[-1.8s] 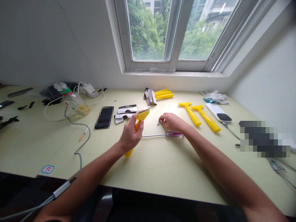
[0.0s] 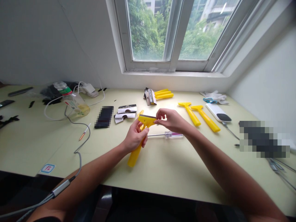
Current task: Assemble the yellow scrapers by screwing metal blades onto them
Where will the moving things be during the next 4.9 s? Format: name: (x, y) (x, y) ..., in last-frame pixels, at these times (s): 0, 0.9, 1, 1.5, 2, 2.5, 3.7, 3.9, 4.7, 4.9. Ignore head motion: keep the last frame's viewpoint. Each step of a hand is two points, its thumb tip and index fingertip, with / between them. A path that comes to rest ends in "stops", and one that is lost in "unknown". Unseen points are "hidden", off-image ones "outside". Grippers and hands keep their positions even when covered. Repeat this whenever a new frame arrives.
yellow scraper with metal blade: (141, 137) (132, 131) (131, 130) (128, 127) (132, 131) stops
screwdriver with clear purple handle: (165, 134) (164, 136) (164, 135) (187, 111) (175, 111) (173, 112) (170, 105) stops
small metal screw: (154, 122) (140, 112) (139, 111) (132, 108) (139, 112) (140, 113) stops
left hand: (151, 128)/(149, 120) (139, 118)/(134, 115) (138, 117)/(132, 114) (132, 114)/(126, 111) (139, 118)/(133, 115) stops
right hand: (155, 121)/(158, 121) (167, 135)/(163, 131) (174, 137)/(168, 136) (194, 116)/(191, 112) (182, 113)/(180, 111) (183, 116)/(178, 113) (183, 100)/(184, 90) stops

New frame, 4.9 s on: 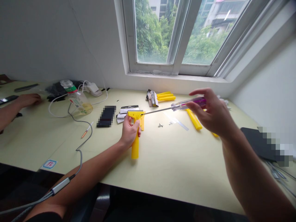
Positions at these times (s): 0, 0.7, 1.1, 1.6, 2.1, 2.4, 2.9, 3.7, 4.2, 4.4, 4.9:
yellow scraper with metal blade: (136, 133) (137, 133) (137, 133) (139, 122) (138, 123) (139, 125) (137, 123) (139, 126) (142, 129) (143, 130) (145, 129)
screwdriver with clear purple handle: (175, 107) (174, 108) (176, 106) (177, 101) (173, 103) (176, 103) (172, 104) (169, 134) (170, 141) stops
small metal screw: (141, 115) (143, 116) (144, 116) (146, 108) (144, 109) (146, 110) (143, 109) hidden hidden hidden hidden
left hand: (142, 120)/(138, 116) (144, 121)/(140, 117) (144, 121)/(140, 116) (147, 112)/(143, 110) (145, 112)/(142, 109) (147, 115)/(145, 111) (143, 112)/(141, 109) (141, 114)/(141, 111) (146, 116)/(143, 115) (146, 119)/(145, 116) (151, 121)/(146, 115)
right hand: (187, 105)/(188, 93) (187, 107)/(188, 93) (187, 106)/(189, 91) (189, 100)/(191, 89) (185, 102)/(187, 94) (189, 96)/(190, 98) (185, 103)/(184, 100) (187, 135)/(179, 132) (176, 130)/(177, 129) (171, 122)/(169, 122) (171, 123)/(168, 125)

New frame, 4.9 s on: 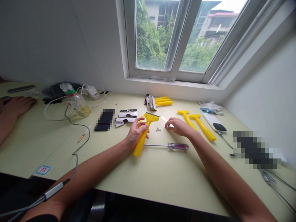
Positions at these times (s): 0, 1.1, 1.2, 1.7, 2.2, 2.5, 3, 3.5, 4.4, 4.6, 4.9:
yellow scraper with metal blade: (144, 133) (147, 135) (148, 135) (148, 135) (148, 133) (147, 127) (146, 126) (146, 135) (148, 138) stops
small metal screw: hidden hidden hidden hidden hidden hidden (159, 128) (159, 120) (160, 121) (159, 123) (155, 120)
left hand: (150, 126)/(144, 119) (155, 133)/(154, 120) (155, 134)/(154, 120) (156, 135)/(155, 121) (154, 131)/(153, 119) (147, 130)/(157, 124) (148, 129)/(155, 122) (151, 126)/(153, 117) (155, 134)/(157, 122) (156, 133)/(158, 123) (154, 129)/(154, 120)
right hand: (168, 128)/(166, 129) (162, 126)/(164, 124) (161, 126)/(164, 122) (161, 128)/(157, 123) (160, 125)/(156, 120) (161, 121)/(156, 120) (162, 130)/(160, 131) (161, 120)/(159, 120) (159, 123)/(161, 122) (159, 123)/(161, 121) (163, 120)/(163, 120)

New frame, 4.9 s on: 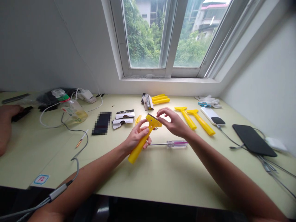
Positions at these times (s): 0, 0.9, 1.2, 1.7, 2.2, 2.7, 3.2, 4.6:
yellow scraper with metal blade: (144, 138) (137, 131) (137, 131) (137, 132) (137, 131) (136, 130) stops
screwdriver with clear purple handle: (166, 144) (174, 121) (177, 112) (176, 111) (176, 112) (169, 107) (171, 106) (168, 106)
small metal screw: (151, 120) (139, 114) (140, 114) (141, 114) (141, 114) (138, 113) (137, 112) (135, 112)
left hand: (150, 129)/(150, 120) (142, 122)/(139, 112) (143, 123)/(140, 114) (143, 123)/(140, 113) (143, 122)/(140, 114) (140, 120)/(137, 115) (140, 120)/(136, 113) (139, 120)/(135, 114)

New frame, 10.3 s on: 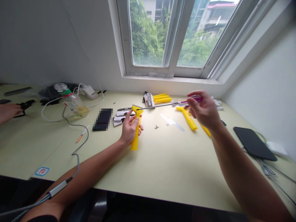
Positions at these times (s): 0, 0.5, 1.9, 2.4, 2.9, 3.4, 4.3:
yellow scraper with metal blade: (136, 128) (135, 127) (133, 123) (133, 123) (134, 124) stops
screwdriver with clear purple handle: (173, 104) (171, 106) (165, 109) (166, 109) (169, 110) (171, 109) (175, 106)
right hand: (186, 101)/(187, 98) (190, 100)/(187, 99) (179, 108)/(177, 108) (179, 106)/(180, 112) (182, 113)/(182, 107) (185, 110)/(184, 105) (192, 115)/(193, 103)

